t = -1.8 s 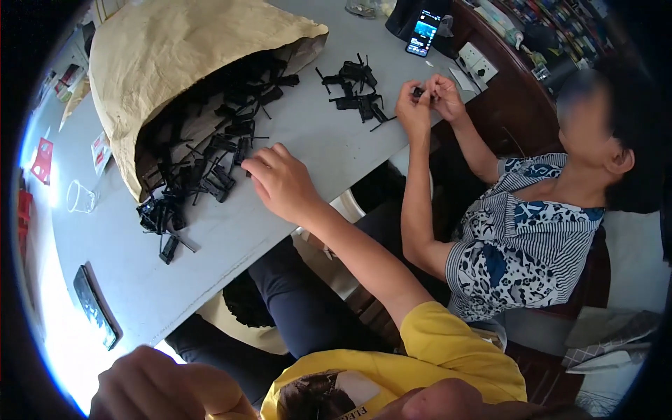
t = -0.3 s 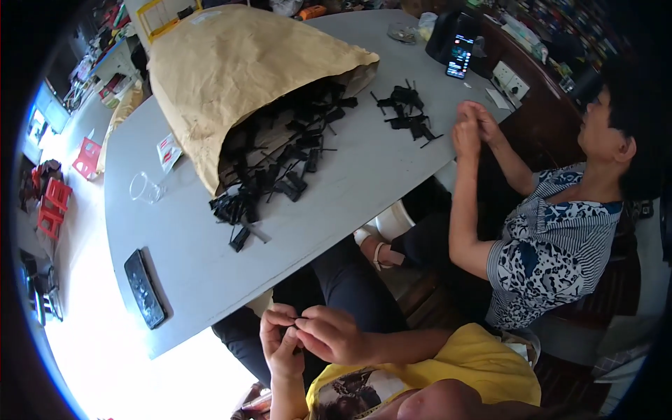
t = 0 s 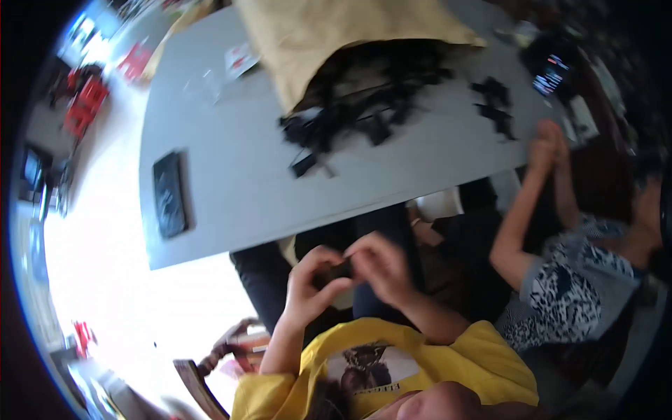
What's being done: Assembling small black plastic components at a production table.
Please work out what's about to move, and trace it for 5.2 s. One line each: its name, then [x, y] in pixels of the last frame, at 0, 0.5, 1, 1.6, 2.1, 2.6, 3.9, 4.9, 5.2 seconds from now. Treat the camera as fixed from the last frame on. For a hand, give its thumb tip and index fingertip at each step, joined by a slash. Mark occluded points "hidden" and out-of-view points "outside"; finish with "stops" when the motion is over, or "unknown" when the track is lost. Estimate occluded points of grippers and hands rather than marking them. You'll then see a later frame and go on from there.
small black plastic component: [336, 271] [337, 261] [339, 252] [317, 274] hidden hidden hidden hidden hidden
small black plastic component: [304, 165] [304, 165] [304, 165] [304, 165] [329, 197] [326, 248] [321, 246] [315, 264] [304, 263]
left hand: [348, 281]/[338, 262] [339, 275]/[331, 253] [338, 268]/[329, 246] [314, 274]/[324, 271] [298, 267]/[302, 271] [322, 259]/[323, 240] [323, 268]/[310, 244] [324, 271]/[313, 264] [304, 265]/[300, 257]
right hand: [356, 255]/[351, 256] [344, 255]/[341, 239] [339, 259]/[338, 243] [333, 211]/[326, 203] [345, 196]/[330, 183] [359, 227]/[356, 210] [335, 235]/[333, 236] [324, 268]/[323, 259] [320, 222]/[316, 213]

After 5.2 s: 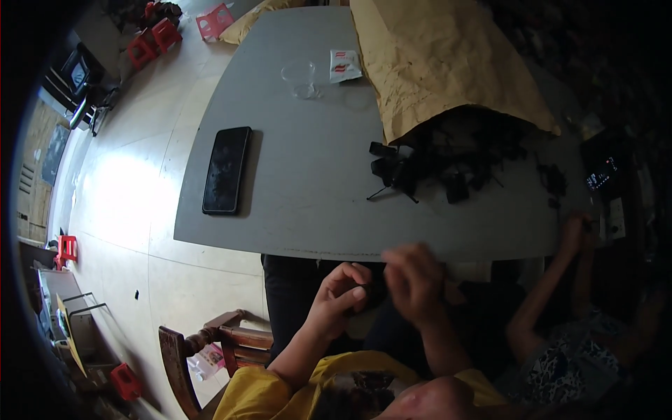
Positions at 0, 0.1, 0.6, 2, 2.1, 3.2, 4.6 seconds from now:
small black plastic component: [404, 181] [404, 181] [422, 185] [396, 298] [398, 297] [368, 297] hidden
small black plastic component: [456, 189] [456, 189] [456, 189] [456, 189] [456, 189] [456, 189] [387, 297]
left hand: [362, 293]/[359, 284] [350, 287]/[352, 281] [361, 280]/[362, 276] [389, 308]/[381, 285] [387, 308]/[376, 285] [362, 292]/[368, 290] [393, 311]/[379, 304]
right hand: [396, 259]/[396, 249] [419, 201]/[421, 185] [424, 198]/[430, 178] [397, 295]/[400, 293] [401, 295]/[400, 292] [459, 218]/[468, 197] [400, 303]/[401, 297]

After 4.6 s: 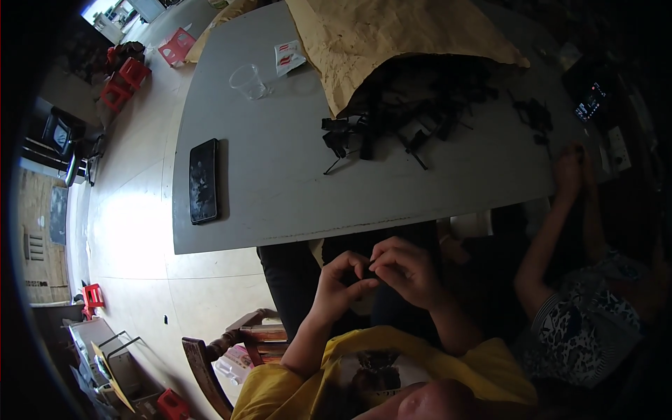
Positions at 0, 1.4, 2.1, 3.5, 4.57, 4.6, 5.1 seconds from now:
small black plastic component: [368, 268] [384, 274] [377, 281] hidden hidden hidden hidden
small black plastic component: [418, 141] [418, 141] [418, 141] [369, 259] [366, 280] stops
left hand: [376, 280]/[362, 275] [391, 302]/[391, 265] [378, 289]/[381, 275] [370, 271]/[372, 261] [358, 297]/[351, 284] [359, 298]/[351, 285] [356, 289]/[348, 274]
right hand: [378, 271]/[379, 266] [400, 251]/[384, 262] [380, 285]/[384, 270] [371, 266]/[371, 248] [373, 275]/[367, 271] [372, 278]/[366, 271] [356, 291]/[351, 273]

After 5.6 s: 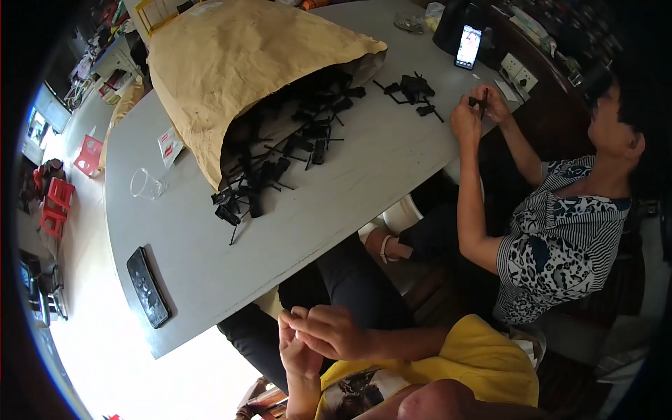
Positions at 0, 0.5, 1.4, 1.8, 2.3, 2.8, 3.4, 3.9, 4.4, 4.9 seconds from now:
small black plastic component: [294, 323] [286, 310] hidden hidden hidden hidden hidden hidden hidden hidden
small black plastic component: hidden hidden hidden hidden hidden [305, 126] [290, 218] [288, 225] [291, 220] [274, 230]
left hand: [299, 333]/[292, 323] [273, 317]/[272, 306] [277, 227]/[280, 247] [279, 228]/[282, 249] [281, 226]/[281, 247] [269, 226]/[272, 224] [286, 224]/[279, 222] [301, 232]/[286, 233] [301, 223]/[289, 228] [284, 222]/[281, 226]
right hand: [302, 334]/[289, 315] [292, 287]/[277, 268] [280, 163]/[274, 146] [276, 162]/[270, 143] [273, 157]/[274, 144] [299, 130]/[306, 121] [281, 202]/[288, 204] [283, 207]/[284, 211] [291, 203]/[296, 208] [284, 221]/[290, 219]

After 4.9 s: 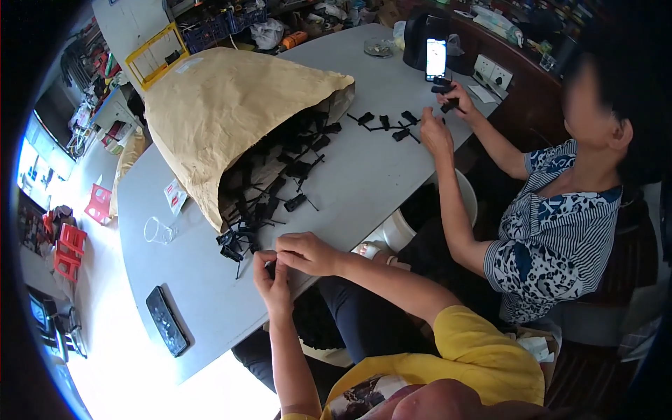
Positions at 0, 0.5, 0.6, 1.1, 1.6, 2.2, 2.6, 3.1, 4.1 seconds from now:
small black plastic component: [273, 264] [292, 243] [291, 248] [293, 248] [284, 257] [278, 278] hidden hidden hidden
small black plastic component: [295, 202] [295, 202] [295, 202] [295, 202] [295, 202] [295, 202] [294, 202] [278, 249] [267, 259]
left hand: [281, 256]/[279, 259] [296, 260]/[278, 242] [297, 261]/[280, 241] [288, 259]/[278, 249] [275, 259]/[279, 256] [264, 262]/[269, 264] [270, 263]/[268, 261] [264, 258]/[264, 254] [268, 258]/[263, 257]
right hand: [280, 255]/[285, 253] [290, 224]/[293, 236] [287, 226]/[290, 238] [280, 248]/[282, 243] [282, 231]/[282, 224] [283, 223]/[283, 218] [291, 208]/[287, 192] [281, 230]/[272, 228] [274, 256]/[268, 256]

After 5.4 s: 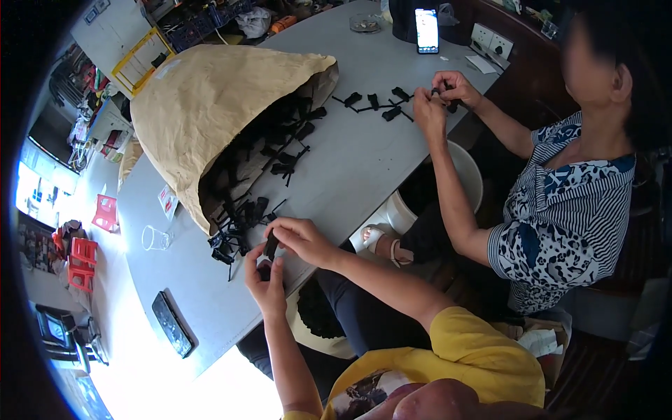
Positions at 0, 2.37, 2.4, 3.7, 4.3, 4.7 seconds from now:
small black plastic component: hidden [283, 234] [284, 233] [254, 260] [244, 271] [264, 273]
left hand: [278, 257]/[263, 245] [263, 260]/[271, 259] [263, 261]/[270, 260] [258, 268]/[246, 252] [254, 270]/[237, 253] [281, 267]/[242, 242]
right hand: [274, 233]/[268, 239] [281, 222]/[283, 217] [281, 221]/[283, 217] [261, 253]/[256, 248] [263, 263]/[256, 254] [262, 271]/[256, 264]

